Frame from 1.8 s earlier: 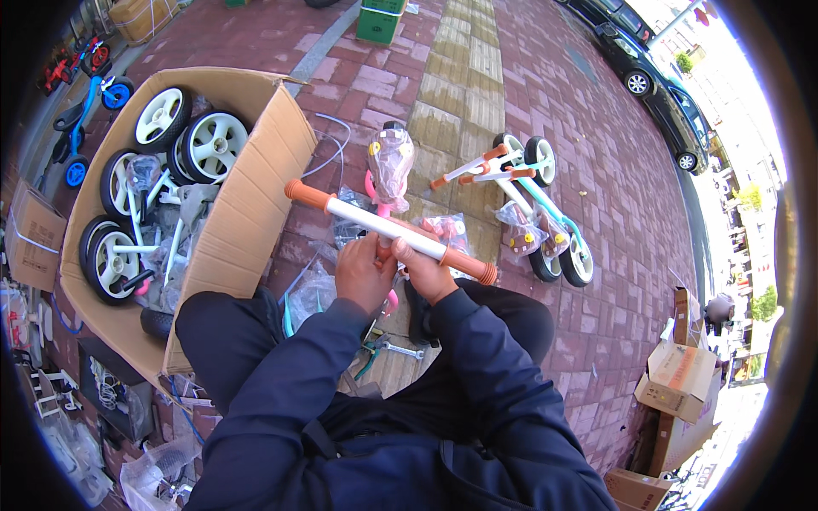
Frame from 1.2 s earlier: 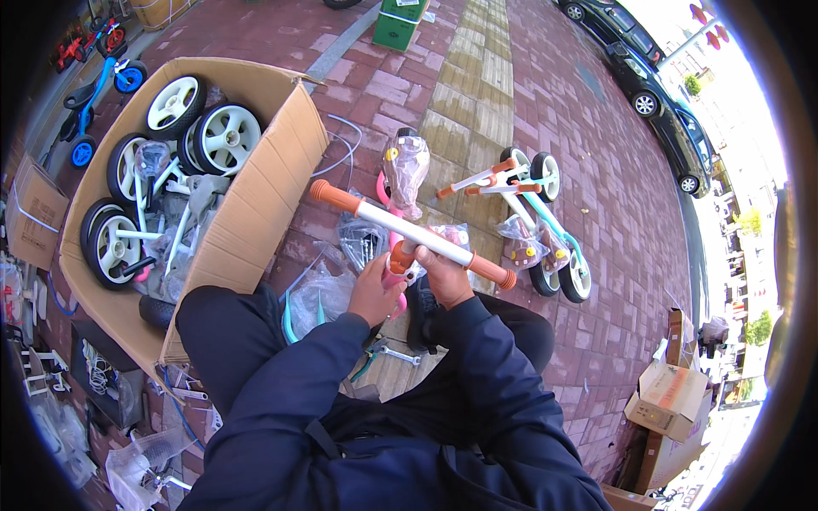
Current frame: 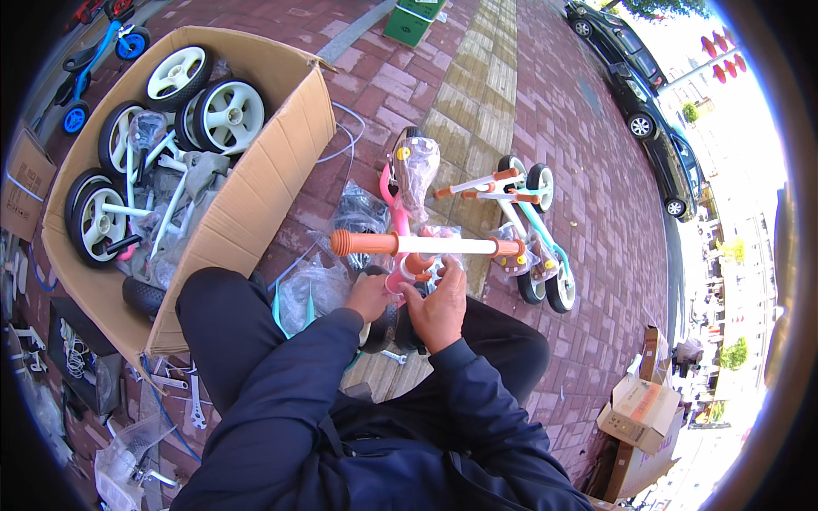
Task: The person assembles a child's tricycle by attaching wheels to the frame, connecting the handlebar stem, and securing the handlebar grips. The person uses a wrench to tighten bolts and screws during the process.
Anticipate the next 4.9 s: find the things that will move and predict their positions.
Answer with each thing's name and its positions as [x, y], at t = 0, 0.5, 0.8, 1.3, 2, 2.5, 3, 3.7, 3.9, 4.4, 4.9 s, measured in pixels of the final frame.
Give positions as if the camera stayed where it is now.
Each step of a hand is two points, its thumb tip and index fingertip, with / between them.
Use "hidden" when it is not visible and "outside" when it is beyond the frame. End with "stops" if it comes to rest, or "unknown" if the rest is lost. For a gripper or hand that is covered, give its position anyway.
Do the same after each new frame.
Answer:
white handlebar with orange grips: [429, 245] [419, 255] [411, 250] [410, 247] [417, 234] [412, 230] [416, 233] stops
pink child's bike: [401, 227] [402, 233] [400, 230] [403, 232] [402, 257] [390, 261] [395, 254] [399, 248] stops
left hand: [399, 295]/[396, 287] [391, 298]/[391, 288] [386, 273]/[395, 252] [410, 264]/[406, 257] [414, 259]/[418, 253] [410, 257]/[411, 249] [413, 259]/[412, 255] stops
right hand: [417, 274]/[444, 259] [401, 260]/[413, 256] [408, 261]/[404, 258] [414, 255]/[426, 243] [439, 247]/[446, 236] [384, 293]/[389, 284] [401, 281]/[407, 282] [415, 271]/[391, 279] stops

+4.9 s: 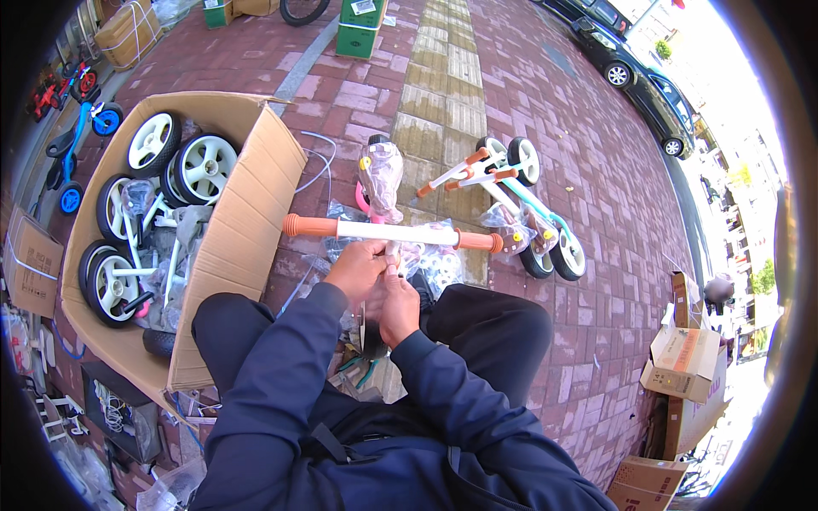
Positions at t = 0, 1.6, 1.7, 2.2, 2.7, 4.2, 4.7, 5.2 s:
left hand: [395, 259]/[395, 257] [396, 259]/[396, 257] [396, 259]/[396, 257] [395, 258]/[395, 257] [391, 257]/[399, 255] [379, 268]/[391, 293] [389, 270]/[392, 292] [368, 269]/[395, 277]
right hand: [396, 267]/[375, 283] [404, 272]/[378, 284] [402, 273]/[376, 283] [398, 269]/[380, 287] [392, 268]/[382, 287] [397, 247]/[416, 241] stops

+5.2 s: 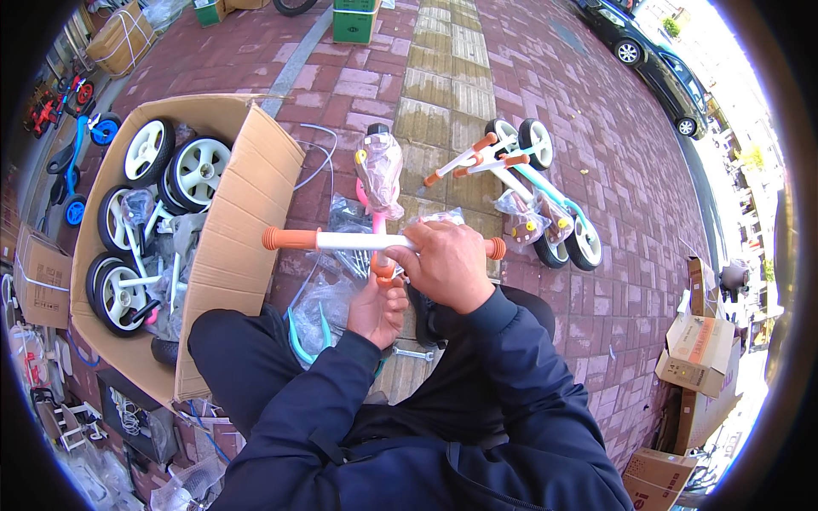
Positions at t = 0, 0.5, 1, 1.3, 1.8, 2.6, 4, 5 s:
white handlebar with orange grips: [383, 241] [384, 242] [383, 244] [384, 244] [385, 243] [386, 245] [387, 240] [702, 169]
pink child's bike: [380, 254] [380, 255] [378, 230] [379, 232] [380, 231] [381, 230] [381, 264] [612, 222]
left hand: [369, 270]/[397, 278] [387, 268]/[390, 292] [367, 273]/[390, 285] [371, 271]/[389, 286] [372, 272]/[399, 286] [379, 272]/[397, 279] [345, 284]/[331, 287] [305, 234]/[302, 239]
right hand: [394, 253]/[416, 245] [395, 254]/[415, 245] [394, 255]/[415, 245] [393, 253]/[418, 250] [398, 253]/[417, 241] [397, 253]/[416, 247] [403, 249]/[428, 234] [696, 197]/[708, 219]

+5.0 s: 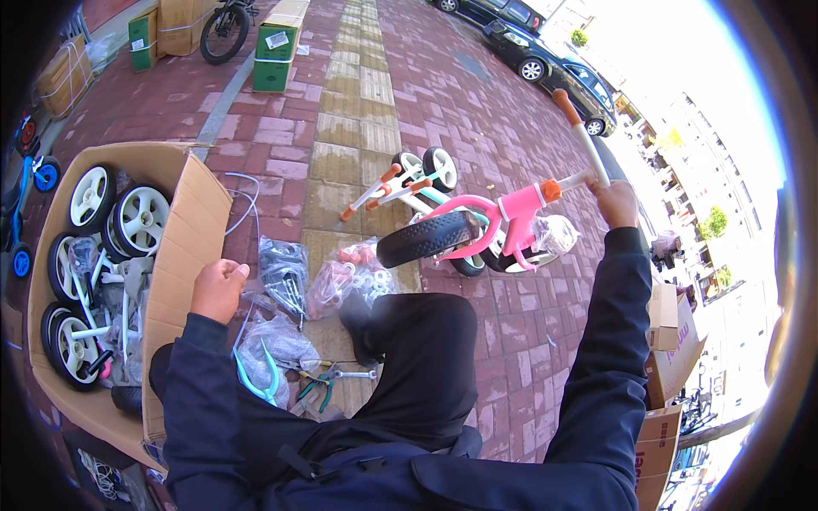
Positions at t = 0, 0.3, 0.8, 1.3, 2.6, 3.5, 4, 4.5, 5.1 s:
white handlebar with orange grips: [593, 156] [566, 210] [518, 200] [478, 197] stops
pink child's bike: [514, 220] [509, 256] [473, 256] [458, 255] [457, 245] stops
teal bike fork: [262, 387] [262, 387] [262, 387] [262, 387] [262, 387] [265, 310] [87, 265] [128, 338] [136, 354]
left hand: [243, 268]/[241, 274] [241, 278]/[239, 284] [249, 287]/[243, 290] [239, 270]/[234, 271] [206, 312]/[188, 304] [208, 292]/[183, 287] [108, 308]/[100, 310] [112, 297]/[100, 296] [178, 282]/[163, 272]
right hand: [586, 179]/[604, 194] [561, 222]/[569, 226] [517, 205]/[522, 207] [427, 207]/[433, 203] [309, 341]/[316, 342] [264, 276]/[259, 279] [274, 288]/[269, 283] [286, 340]/[291, 326] [297, 406]/[294, 404]

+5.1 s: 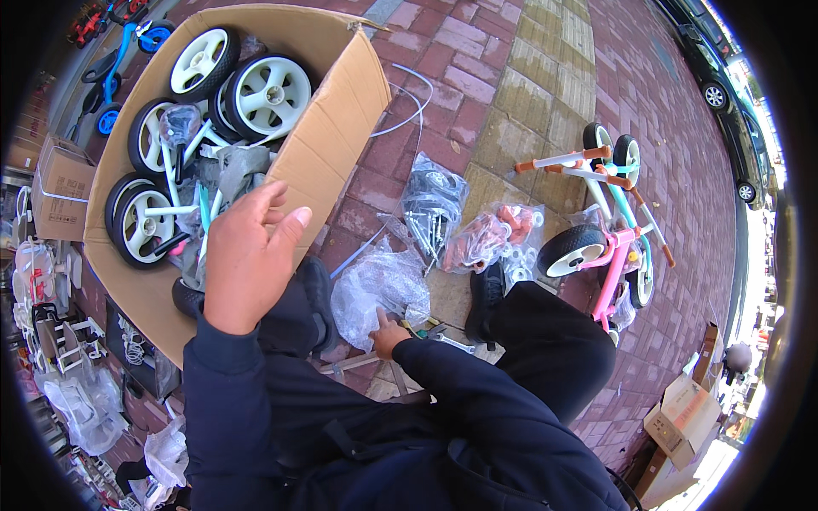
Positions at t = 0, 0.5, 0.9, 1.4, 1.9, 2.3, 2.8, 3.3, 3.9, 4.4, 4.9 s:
bubble wrap sleeve: [378, 293] [348, 291] [261, 209] [195, 209] stops
clear bag of dark bolts: [433, 204] [433, 204] [433, 204] [433, 203] [432, 207] [432, 207] [430, 205] [415, 218] [406, 253] stops
clear bag of orange parts: [476, 244] [476, 244] [476, 244] [476, 244] [476, 244] [476, 244] [476, 244] [476, 244] [471, 243] [475, 227] [465, 297]
left hand: [302, 215]/[281, 189] [327, 265]/[308, 201] [191, 196]/[200, 196] [140, 216]/[138, 224] [388, 257]/[375, 248] [428, 263]/[407, 266] [403, 248]/[399, 257] [380, 210]/[374, 221] [373, 236]/[366, 244] [361, 248]/[365, 243] [384, 263]/[390, 263]
right hand: [378, 342]/[376, 337] [347, 255]/[345, 268] [434, 175]/[425, 183] [430, 247]/[437, 238] [448, 246]/[450, 249] [419, 272]/[430, 277] [434, 239]/[441, 242] [448, 238]/[456, 240] [470, 261]/[480, 252] [514, 208]/[507, 208] [435, 274]/[446, 238]

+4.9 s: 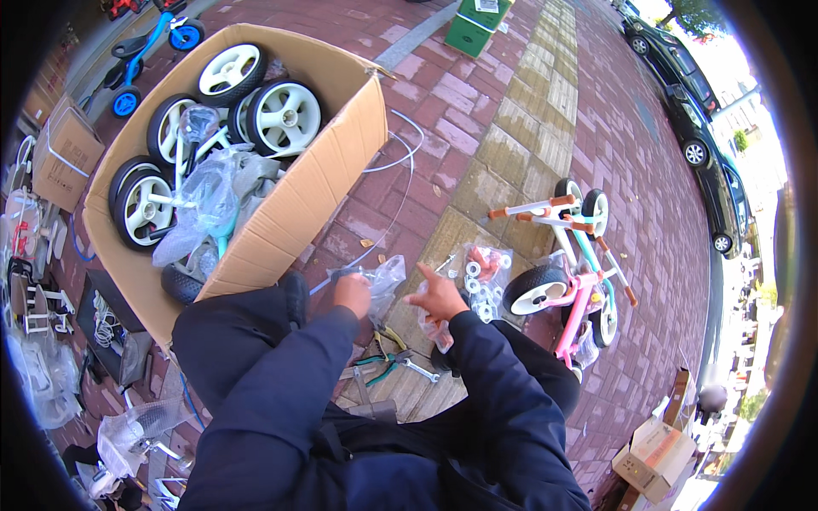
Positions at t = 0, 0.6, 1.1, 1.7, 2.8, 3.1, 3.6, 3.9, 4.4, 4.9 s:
clear bag of dark bolts: [380, 282] [396, 306] [396, 314] [395, 295] [364, 285] [367, 300] [355, 276] [353, 273] [353, 272] [358, 281]
clear bag of orange parts: [433, 322] [458, 343] [475, 353] [463, 346] [454, 281] [393, 312] [390, 318] stops
grey woven sack: [253, 179] [257, 190] [240, 196] [219, 191] stops
long silver bolt: [444, 263] [444, 263] [444, 263] [444, 263] [444, 263] [444, 263] [441, 268] [442, 258] [429, 267] [397, 260]
left hand: [362, 286]/[366, 286] [302, 184]/[295, 176] [204, 178]/[208, 180] [346, 253]/[356, 182] [376, 291]/[371, 281] [369, 302]/[362, 290] [352, 299]/[342, 286] [349, 296]/[337, 280] [352, 297]/[344, 282] [366, 298]/[345, 296]
right hand: [407, 298]/[421, 269] [422, 319]/[427, 311] [450, 325]/[448, 318] [433, 307]/[441, 302] [451, 252]/[453, 255] [404, 289]/[406, 287] [431, 275]/[439, 280] [432, 272]/[436, 274] [417, 275]/[417, 285] [389, 264]/[385, 266]

